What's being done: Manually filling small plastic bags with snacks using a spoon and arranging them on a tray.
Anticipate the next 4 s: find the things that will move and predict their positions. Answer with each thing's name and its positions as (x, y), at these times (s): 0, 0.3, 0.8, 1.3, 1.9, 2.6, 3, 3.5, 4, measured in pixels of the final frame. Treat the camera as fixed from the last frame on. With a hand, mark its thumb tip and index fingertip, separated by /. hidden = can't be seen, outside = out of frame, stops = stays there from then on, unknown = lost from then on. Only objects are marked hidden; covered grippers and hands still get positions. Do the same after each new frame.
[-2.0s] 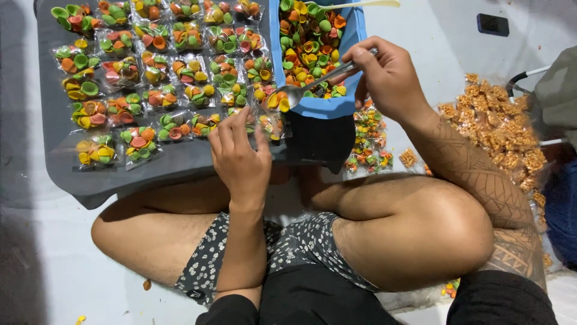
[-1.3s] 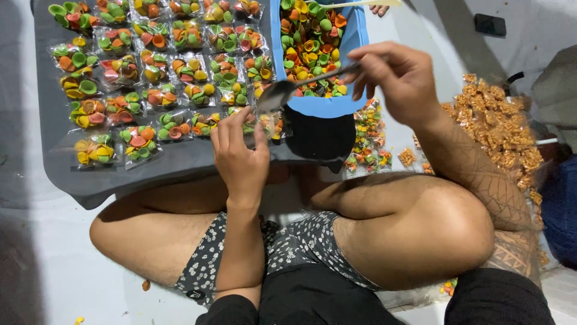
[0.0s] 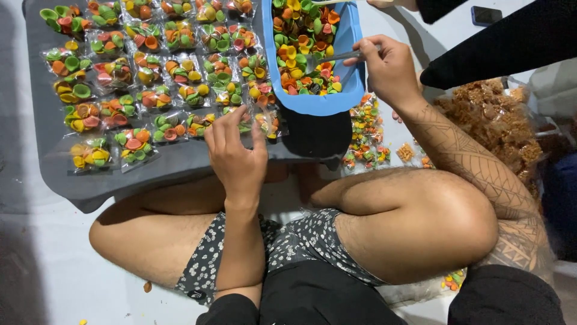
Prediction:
metal spoon: (341, 57) (339, 58) (350, 52) (337, 65) (315, 73) (341, 44) (338, 46) (344, 52) (342, 56)
small clear plastic snack bag: (258, 125) (260, 125) (261, 127) (258, 121) (252, 118) (245, 128) (237, 123) (239, 118) (257, 133)
left hand: (255, 126)/(245, 107) (259, 124)/(250, 105) (259, 126)/(249, 104) (253, 121)/(242, 93) (256, 121)/(240, 98) (246, 132)/(238, 100) (227, 130)/(222, 99) (241, 133)/(215, 108) (242, 135)/(224, 107)
right hand: (364, 45)/(356, 50) (359, 47)/(352, 53) (377, 40)/(368, 45) (371, 46)/(361, 53) (355, 64)/(348, 57) (352, 49)/(345, 40) (352, 46)/(350, 50) (363, 38)/(362, 47) (357, 44)/(353, 51)

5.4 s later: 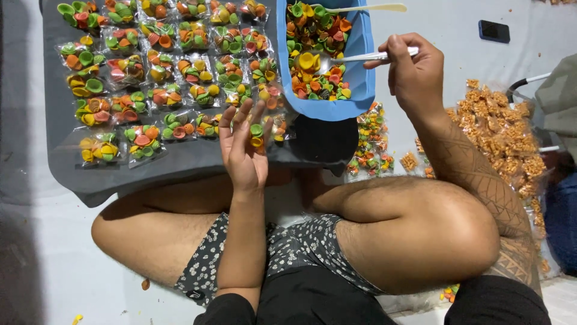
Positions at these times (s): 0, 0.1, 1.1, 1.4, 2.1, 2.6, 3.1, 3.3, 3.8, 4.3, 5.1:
metal spoon: (357, 59) (352, 64) (355, 42) (368, 29) (358, 49) (352, 59) (356, 58) (357, 58) (356, 57) (336, 81) (364, 58)
small clear plastic snack bag: (261, 126) (262, 127) (209, 134) (225, 136) (240, 128) (256, 132) (252, 129) (252, 125) (258, 125) (266, 123) (231, 122)
left hand: (244, 125)/(233, 108) (246, 126)/(233, 110) (188, 147)/(159, 132) (199, 141)/(177, 122) (233, 133)/(212, 114) (248, 147)/(226, 106) (228, 136)/(221, 106) (231, 132)/(222, 105) (238, 131)/(227, 107) (247, 133)/(235, 111) (207, 128)/(189, 113)
right hand: (394, 41)/(382, 51) (386, 45)/(375, 57) (404, 52)/(395, 44) (410, 43)/(401, 32) (368, 54)/(367, 49) (372, 53)/(365, 55) (379, 51)/(371, 52) (384, 48)/(376, 52) (389, 45)/(380, 49) (360, 73)/(355, 71) (373, 58)/(367, 54)

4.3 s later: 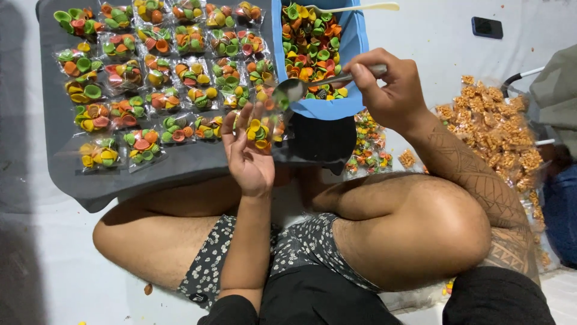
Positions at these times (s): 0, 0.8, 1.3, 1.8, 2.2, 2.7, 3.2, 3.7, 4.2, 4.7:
metal spoon: (328, 80) (356, 57) (349, 65) (342, 72) (336, 78) stops
small clear plastic snack bag: (262, 125) (227, 124) (245, 94) (252, 103) (248, 117) (267, 120) (275, 103) (265, 97) (273, 94) (265, 106)
left hand: (244, 135)/(231, 113) (204, 131)/(186, 116) (225, 94)/(192, 83) (230, 104)/(189, 89) (246, 117)/(234, 108) (265, 119)/(263, 103) (253, 105)/(253, 95) (255, 110)/(240, 98) (266, 108)/(255, 91) (268, 117)/(225, 86)
right hand: (353, 71)/(347, 70) (365, 57)/(360, 53) (288, 112)/(276, 77) (265, 88)/(258, 84) (266, 105)/(260, 106) (276, 114)/(271, 117) (285, 86)/(298, 103) (303, 70)/(324, 18) (298, 83)/(297, 57) (286, 99)/(275, 96)

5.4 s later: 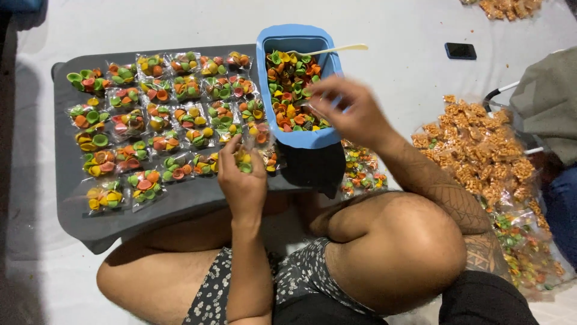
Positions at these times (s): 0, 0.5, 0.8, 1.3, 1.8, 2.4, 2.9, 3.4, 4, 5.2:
metal spoon: (320, 117) (320, 117) (320, 117) (319, 118) (305, 97) (331, 104) (329, 98) (330, 99) (318, 110) (334, 119)
small clear plastic snack bag: (248, 155) (248, 155) (246, 154) (247, 156) (244, 154) (256, 157) (257, 160) (258, 158) (260, 157) (269, 156)
left hand: (251, 152)/(240, 134) (258, 157)/(245, 136) (258, 156)/(243, 137) (257, 155)/(242, 137) (255, 154)/(238, 135) (263, 152)/(250, 131) (265, 155)/(251, 133) (265, 157)/(246, 132) (267, 158)/(246, 132) (271, 192)/(249, 139)
right hand: (314, 103)/(308, 89) (349, 57)/(351, 49) (334, 54)/(337, 40) (346, 121)/(331, 118) (313, 96)/(313, 99) (340, 107)/(340, 104) (351, 83)/(342, 91) (358, 84)/(350, 91) (350, 91)/(345, 96) (277, 166)/(276, 150)

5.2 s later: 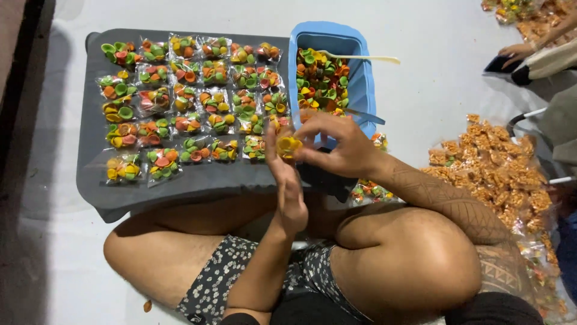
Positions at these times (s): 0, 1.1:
small clear plastic snack bag: (288, 144) (306, 149)
left hand: (290, 181)/(270, 126) (285, 146)/(299, 135)
right hand: (295, 156)/(296, 139) (318, 142)/(319, 154)

